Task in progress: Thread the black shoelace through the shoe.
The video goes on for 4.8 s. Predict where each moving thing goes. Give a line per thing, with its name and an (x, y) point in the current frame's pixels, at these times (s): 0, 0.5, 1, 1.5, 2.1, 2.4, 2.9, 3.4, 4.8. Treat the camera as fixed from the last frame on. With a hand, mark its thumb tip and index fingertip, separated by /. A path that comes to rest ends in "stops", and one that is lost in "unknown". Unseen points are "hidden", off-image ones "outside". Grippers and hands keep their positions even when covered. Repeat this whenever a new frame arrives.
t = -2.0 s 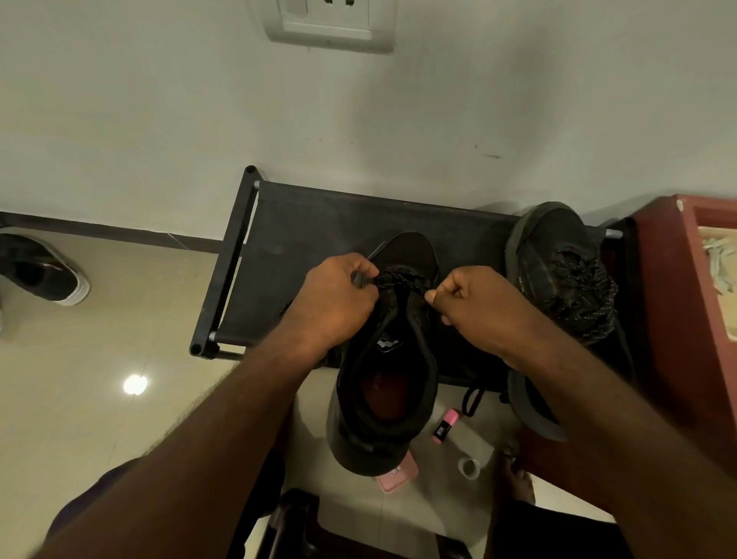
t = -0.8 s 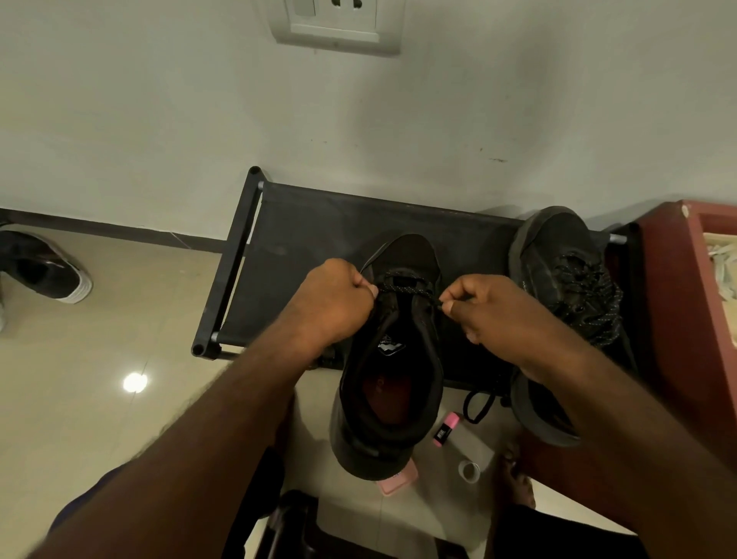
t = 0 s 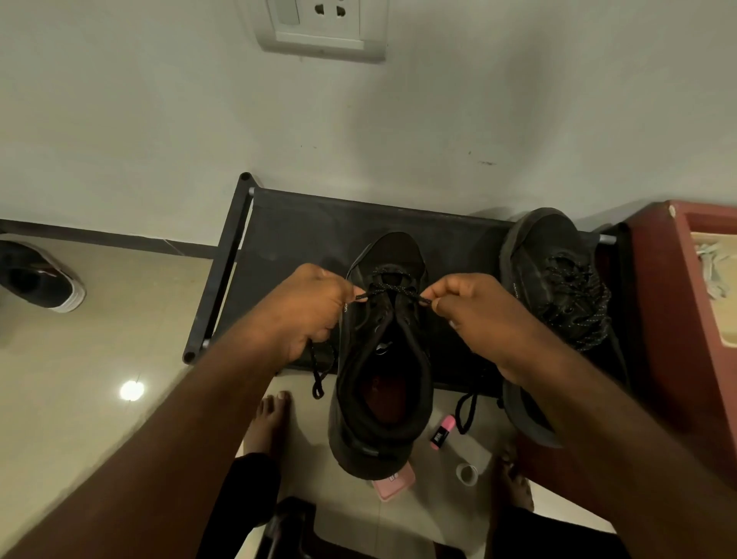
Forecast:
black speckled shoelace: (393, 290) (392, 290) (401, 274) (390, 265) (365, 255) (381, 269) (379, 256) (367, 245) (356, 257)
left hand: (357, 293)/(365, 304) (365, 289)/(368, 300) (409, 281)/(422, 264) (345, 222)/(364, 256) (277, 225)/(289, 226) (380, 243)/(393, 268) (375, 305)/(364, 307) (374, 293)/(362, 302) (356, 318)/(354, 315)
right hand: (438, 301)/(419, 306) (425, 293)/(418, 304) (417, 272)/(404, 257) (432, 248)/(415, 247) (420, 269)/(401, 250) (391, 257)/(378, 264) (399, 251)/(395, 244) (376, 274)/(377, 267) (363, 303)/(382, 290)

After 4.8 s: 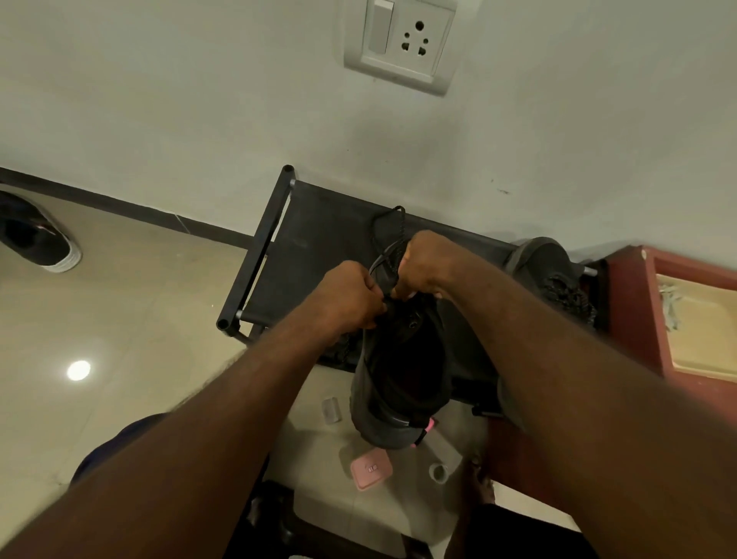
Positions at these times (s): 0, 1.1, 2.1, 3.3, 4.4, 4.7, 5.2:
black speckled shoelace: (389, 254) (419, 277) (416, 281) (401, 265) (416, 276) (415, 282) (399, 287)
left hand: (384, 306)/(382, 303) (420, 285)/(416, 296) (414, 253)/(413, 280) (386, 203)/(396, 230) (377, 228)/(381, 219) (386, 277)/(389, 246) (397, 276)/(401, 278)
right hand: (389, 294)/(405, 286) (419, 315)/(411, 293) (417, 311)/(408, 287) (418, 313)/(408, 285) (547, 264)/(540, 253) (534, 252)/(554, 242) (409, 282)/(399, 278)

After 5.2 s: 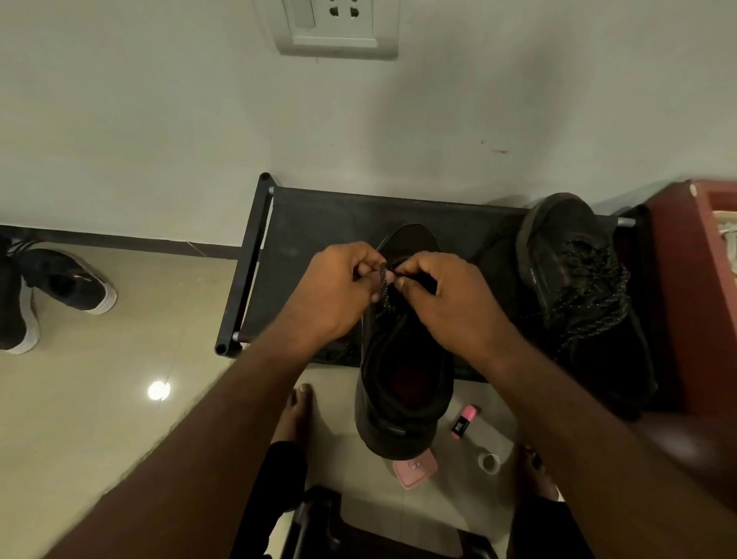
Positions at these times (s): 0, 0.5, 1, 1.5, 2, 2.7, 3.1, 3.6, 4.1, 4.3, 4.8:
black speckled shoelace: (388, 285) (400, 283) (408, 220) (429, 260) (419, 223) (426, 239) (430, 237) (434, 240) (429, 233) (430, 233) (425, 238)
left hand: (384, 273)/(388, 275) (361, 210)/(369, 227) (326, 231)/(333, 220) (427, 246)/(434, 265) (392, 221)/(366, 210) (402, 281)/(402, 300) (430, 290)/(418, 292) (414, 286)/(405, 291) (444, 300)/(422, 280) (437, 301)/(427, 281) (436, 301)/(432, 280)
right hand: (398, 278)/(386, 275) (456, 254)/(462, 300) (502, 210)/(496, 186) (433, 250)/(439, 244) (459, 228)/(448, 265) (455, 251)/(436, 266) (461, 248)/(452, 248) (478, 242)/(472, 235) (457, 261)/(456, 260) (450, 271)/(448, 269) (437, 276)/(444, 276)

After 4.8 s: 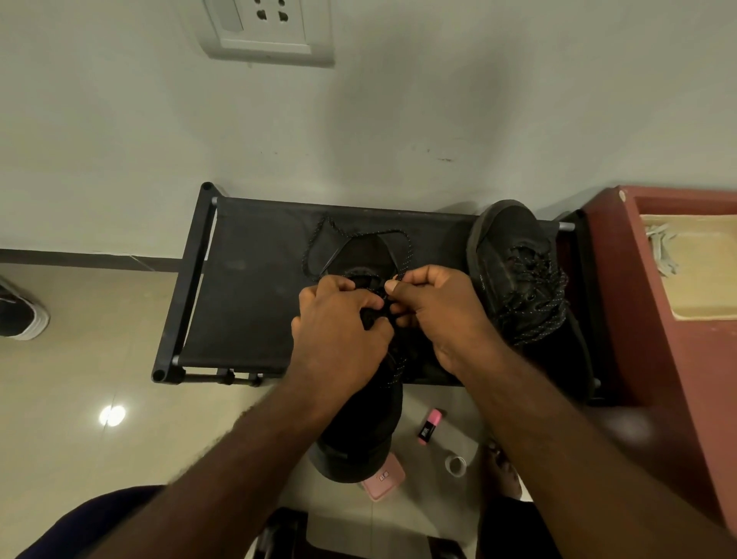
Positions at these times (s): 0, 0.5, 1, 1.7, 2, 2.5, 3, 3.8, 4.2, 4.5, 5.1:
black speckled shoelace: (374, 248) (371, 255) (378, 267) (390, 302) (382, 297) (394, 307) (375, 293) (366, 298) (364, 303) (369, 301) (358, 303)
left hand: (386, 313)/(382, 290) (386, 315)/(378, 293) (389, 319)/(367, 278) (391, 311)/(376, 277) (379, 299)/(373, 278) (380, 302)/(365, 262) (380, 302)/(341, 253) (354, 298)/(335, 320) (330, 306)/(333, 313) (353, 301)/(346, 318) (328, 305)/(339, 313)
right hand: (388, 286)/(395, 286) (382, 296)/(387, 299) (371, 303)/(388, 326) (423, 249)/(428, 273) (381, 303)/(401, 318) (421, 233)/(428, 259) (384, 296)/(399, 313) (375, 287)/(387, 309) (393, 317)/(395, 316) (388, 303)/(390, 313) (391, 306)/(382, 316)

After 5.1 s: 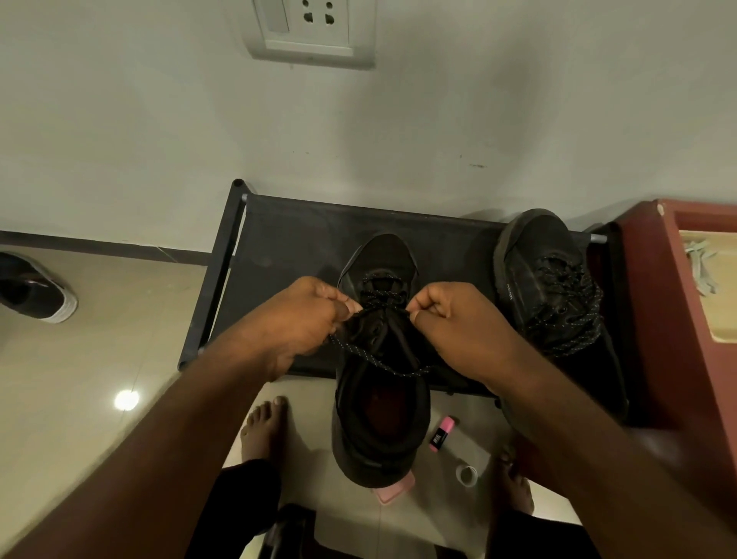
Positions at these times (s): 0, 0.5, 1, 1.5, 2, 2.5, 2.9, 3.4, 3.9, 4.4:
black speckled shoelace: (383, 305) (384, 303) (385, 301) (349, 291) (395, 280) (381, 285) (382, 260) (370, 278) (381, 275) (372, 274)
left hand: (354, 306)/(364, 314) (363, 296)/(366, 321) (365, 292)/(372, 298) (198, 227)/(166, 201) (388, 272)/(399, 267) (356, 246)/(367, 233) (328, 254)/(331, 248) (346, 236)/(370, 259) (370, 256)/(345, 256) (338, 235)/(349, 270)
right hand: (417, 311)/(407, 321) (404, 306)/(409, 319) (412, 306)/(406, 313) (451, 267)/(440, 244) (411, 277)/(410, 282) (490, 219)/(490, 222) (448, 249)/(437, 274) (399, 279)/(386, 299) (404, 262)/(404, 271) (393, 257)/(391, 254)

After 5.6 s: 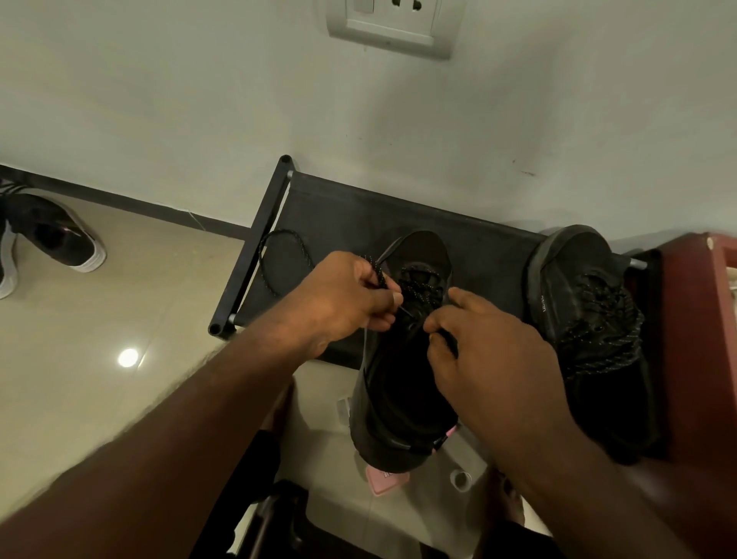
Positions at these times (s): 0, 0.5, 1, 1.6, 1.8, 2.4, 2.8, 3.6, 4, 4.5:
black shoe: (403, 349) (400, 350) (398, 349) (408, 354) (410, 356) (420, 349) (416, 350) stops
black speckled shoelace: (403, 286) (407, 284) (406, 282) (414, 285) (417, 289) (432, 277) (429, 286) (440, 281) (425, 286) (440, 295)
left hand: (398, 300)/(399, 297) (404, 299)/(408, 287) (407, 300)/(402, 306) (425, 338)/(425, 315) (419, 331)/(417, 319) (417, 320)/(425, 293) (423, 313)/(420, 292) (421, 311)/(412, 298) (432, 328)/(421, 305) (428, 322)/(419, 300)
right hand: (429, 320)/(417, 317) (413, 331)/(409, 325) (407, 339)/(409, 301) (433, 317)/(432, 331) (441, 307)/(442, 319) (458, 262)/(456, 290) (453, 324)/(453, 336) (466, 259)/(461, 298) (437, 299)/(432, 311) (432, 319)/(452, 344)

